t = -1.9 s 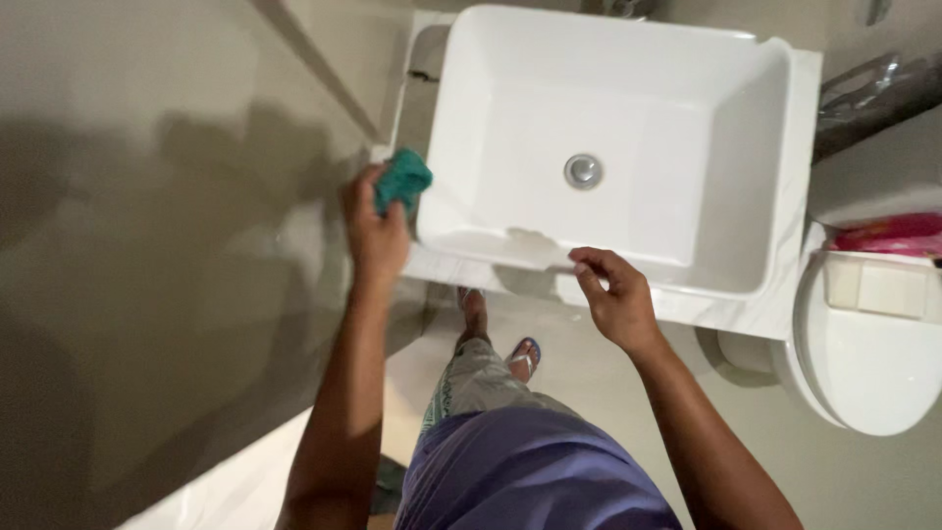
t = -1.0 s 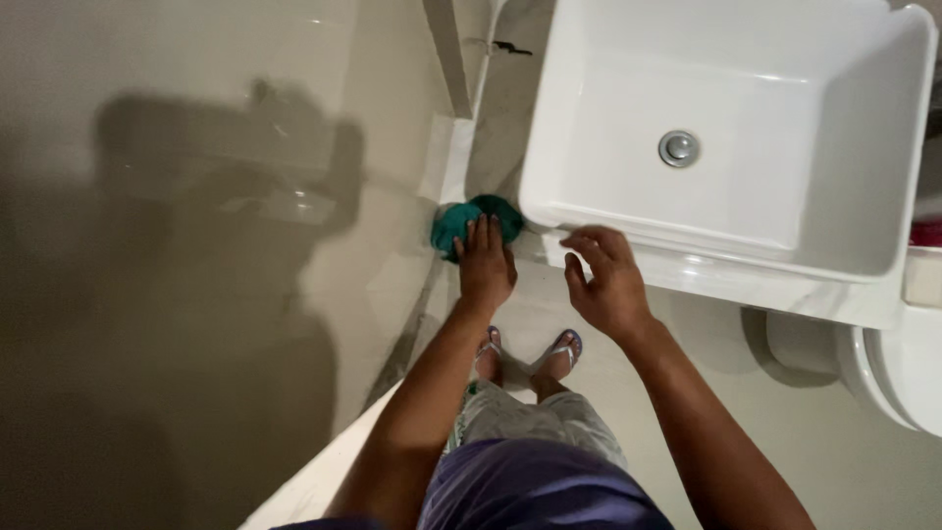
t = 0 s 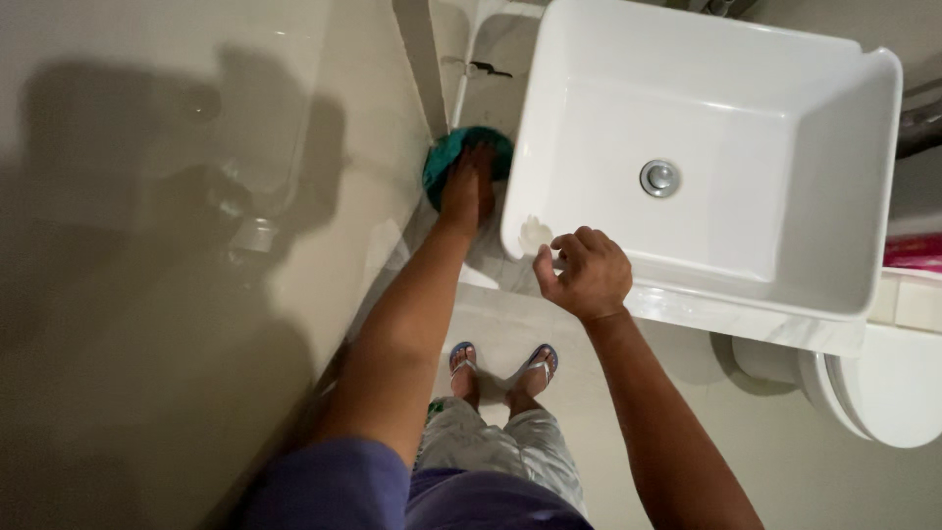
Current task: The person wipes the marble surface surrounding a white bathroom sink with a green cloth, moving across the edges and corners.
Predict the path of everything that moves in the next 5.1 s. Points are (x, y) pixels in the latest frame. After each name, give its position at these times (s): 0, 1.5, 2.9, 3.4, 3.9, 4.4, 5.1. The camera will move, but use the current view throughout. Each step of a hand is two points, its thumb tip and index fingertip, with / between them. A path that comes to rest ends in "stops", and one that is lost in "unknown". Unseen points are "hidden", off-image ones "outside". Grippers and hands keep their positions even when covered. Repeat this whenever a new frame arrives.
green cloth: (464, 159) (426, 232) (440, 175) (452, 145) (443, 157) (444, 160) (426, 188)
left hand: (485, 185)/(488, 146) (442, 252)/(447, 218) (458, 220)/(455, 166) (489, 187)/(507, 153) (456, 184)/(456, 151) (477, 176)/(476, 152) (457, 204)/(452, 176)
right hand: (547, 245)/(558, 252) (572, 388)/(590, 335) (588, 335)/(630, 279) (587, 347)/(629, 278) (587, 346)/(628, 277) (583, 346)/(620, 275) (573, 346)/(608, 274)

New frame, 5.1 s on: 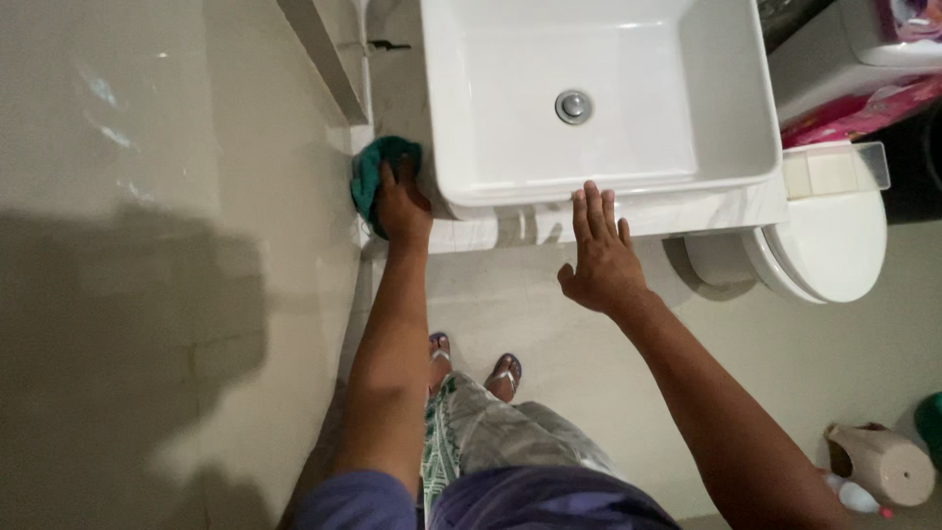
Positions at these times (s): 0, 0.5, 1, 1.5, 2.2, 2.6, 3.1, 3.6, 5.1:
green cloth: (383, 174) (373, 160) (370, 147) (387, 162) (374, 194) (393, 220) (392, 229) (406, 247) (426, 263)
left hand: (417, 180)/(404, 155) (398, 178)/(386, 146) (397, 182)/(377, 132) (426, 175)/(419, 146) (400, 214)/(391, 177) (421, 239)/(422, 204) (412, 253)/(419, 216) (420, 275)/(429, 244) (401, 250)/(403, 234)
right hand: (570, 270)/(581, 192) (572, 268)/(580, 189) (572, 266)/(581, 187) (569, 265)/(577, 185) (569, 269)/(573, 190) (568, 271)/(577, 190) (572, 271)/(578, 192) (567, 268)/(575, 190) (577, 359)/(580, 335)

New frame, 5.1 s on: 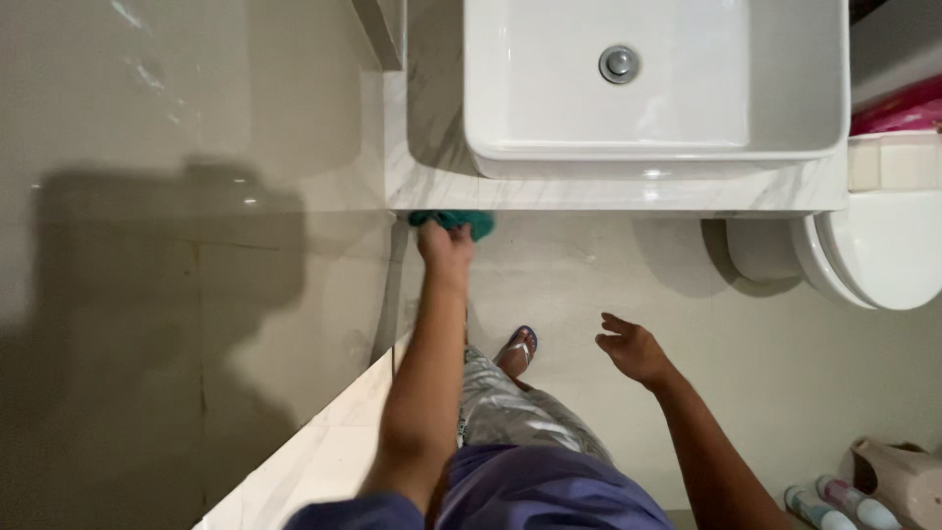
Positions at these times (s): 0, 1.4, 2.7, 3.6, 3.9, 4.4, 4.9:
green cloth: (453, 222) (446, 191) (471, 241) (493, 246) (498, 236) (489, 234) (499, 240)
left hand: (429, 206)/(433, 190) (453, 209)/(446, 183) (433, 237)/(430, 224) (468, 223)/(470, 217) (482, 228)/(482, 219) (466, 222)/(466, 218) (492, 230)/(487, 230)
right hand: (599, 336)/(605, 313) (596, 341)/(600, 319) (593, 338)/(597, 318) (587, 349)/(593, 331) (579, 340)/(581, 322) (583, 347)/(588, 330) (576, 346)/(580, 327)

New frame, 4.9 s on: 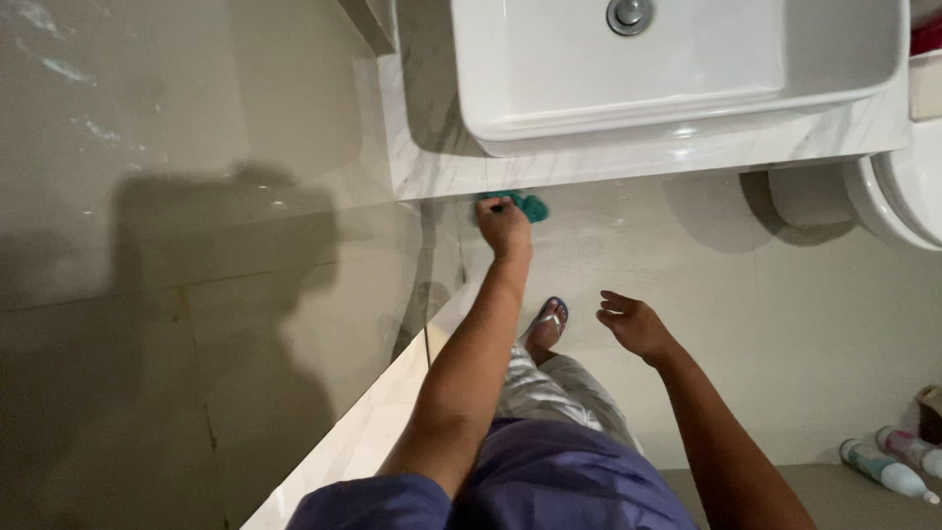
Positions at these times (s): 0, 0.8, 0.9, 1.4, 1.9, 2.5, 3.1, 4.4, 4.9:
green cloth: (515, 206) (564, 208) (527, 207) (485, 191) (521, 196) (489, 187) (506, 177) (542, 180) (516, 180)
left hand: (506, 196)/(502, 197) (541, 200)/(532, 195) (508, 204)/(494, 185) (512, 180)/(511, 171) (523, 180)/(517, 177) (503, 189)/(497, 177) (520, 182)/(521, 165) (555, 189)/(560, 169) (513, 167)/(509, 160)
right hand: (600, 314)/(605, 293) (609, 319)/(613, 298) (610, 321)/(614, 301) (609, 329)/(615, 309) (607, 327)/(609, 306) (608, 330)/(611, 309) (607, 332)/(610, 313) (615, 333)/(618, 314) (622, 337)/(623, 318)

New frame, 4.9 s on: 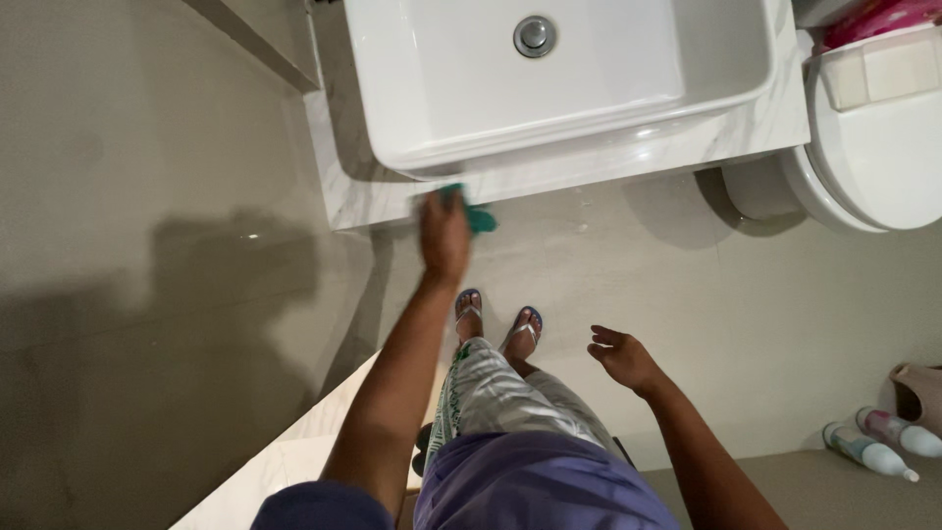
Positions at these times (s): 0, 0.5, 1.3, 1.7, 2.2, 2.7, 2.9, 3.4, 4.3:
green cloth: (464, 208) (484, 177) (441, 233) (521, 206) (440, 222) (515, 202) (506, 203) (504, 204) (527, 199)
left hand: (458, 196)/(456, 189) (493, 179)/(486, 182) (415, 221)/(421, 214) (500, 180)/(500, 176) (428, 211)/(433, 204) (472, 183)/(478, 171) (479, 191)/(485, 177) (478, 191)/(481, 173) (501, 188)/(505, 171)
right hand: (591, 347)/(593, 327) (594, 351)/(597, 331) (581, 345)/(584, 325) (593, 356)/(597, 337) (591, 354)/(595, 335) (599, 359)/(604, 342) (598, 359)/(603, 340) (598, 353)/(604, 334) (604, 363)/(610, 341)

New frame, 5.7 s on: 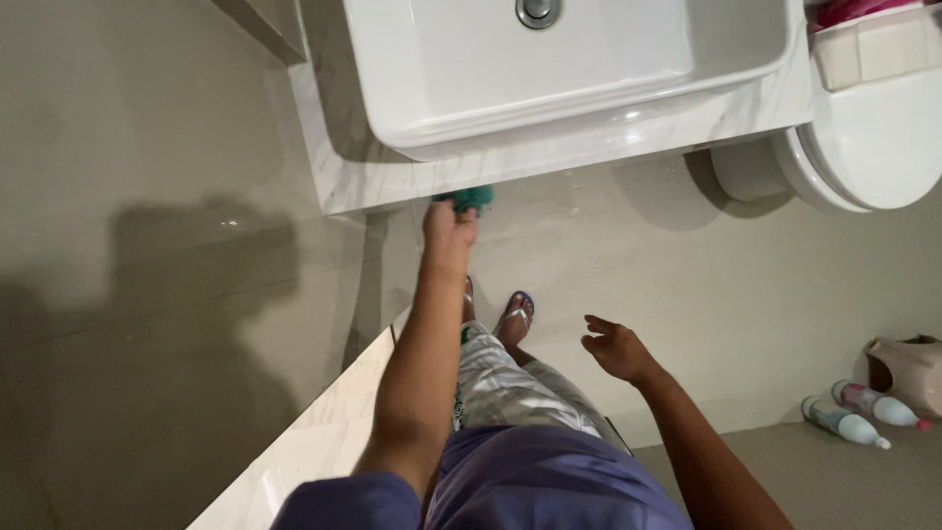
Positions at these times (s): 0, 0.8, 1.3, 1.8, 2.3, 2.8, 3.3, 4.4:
green cloth: (468, 199) (520, 181) (523, 177) (383, 209) (534, 183) (508, 194) (525, 183) (587, 236)
left hand: (441, 177)/(445, 169) (496, 159)/(494, 148) (502, 166)/(505, 151) (400, 203)/(392, 200) (510, 177)/(502, 177) (459, 181)/(464, 172) (496, 163)/(502, 158) (599, 129)/(598, 123)
right hand: (585, 337)/(589, 315) (590, 346)/(595, 326) (597, 346)/(602, 327) (593, 342)/(597, 321) (602, 347)/(606, 326) (599, 346)/(604, 326) (599, 347)/(604, 327) (589, 248)/(596, 240)

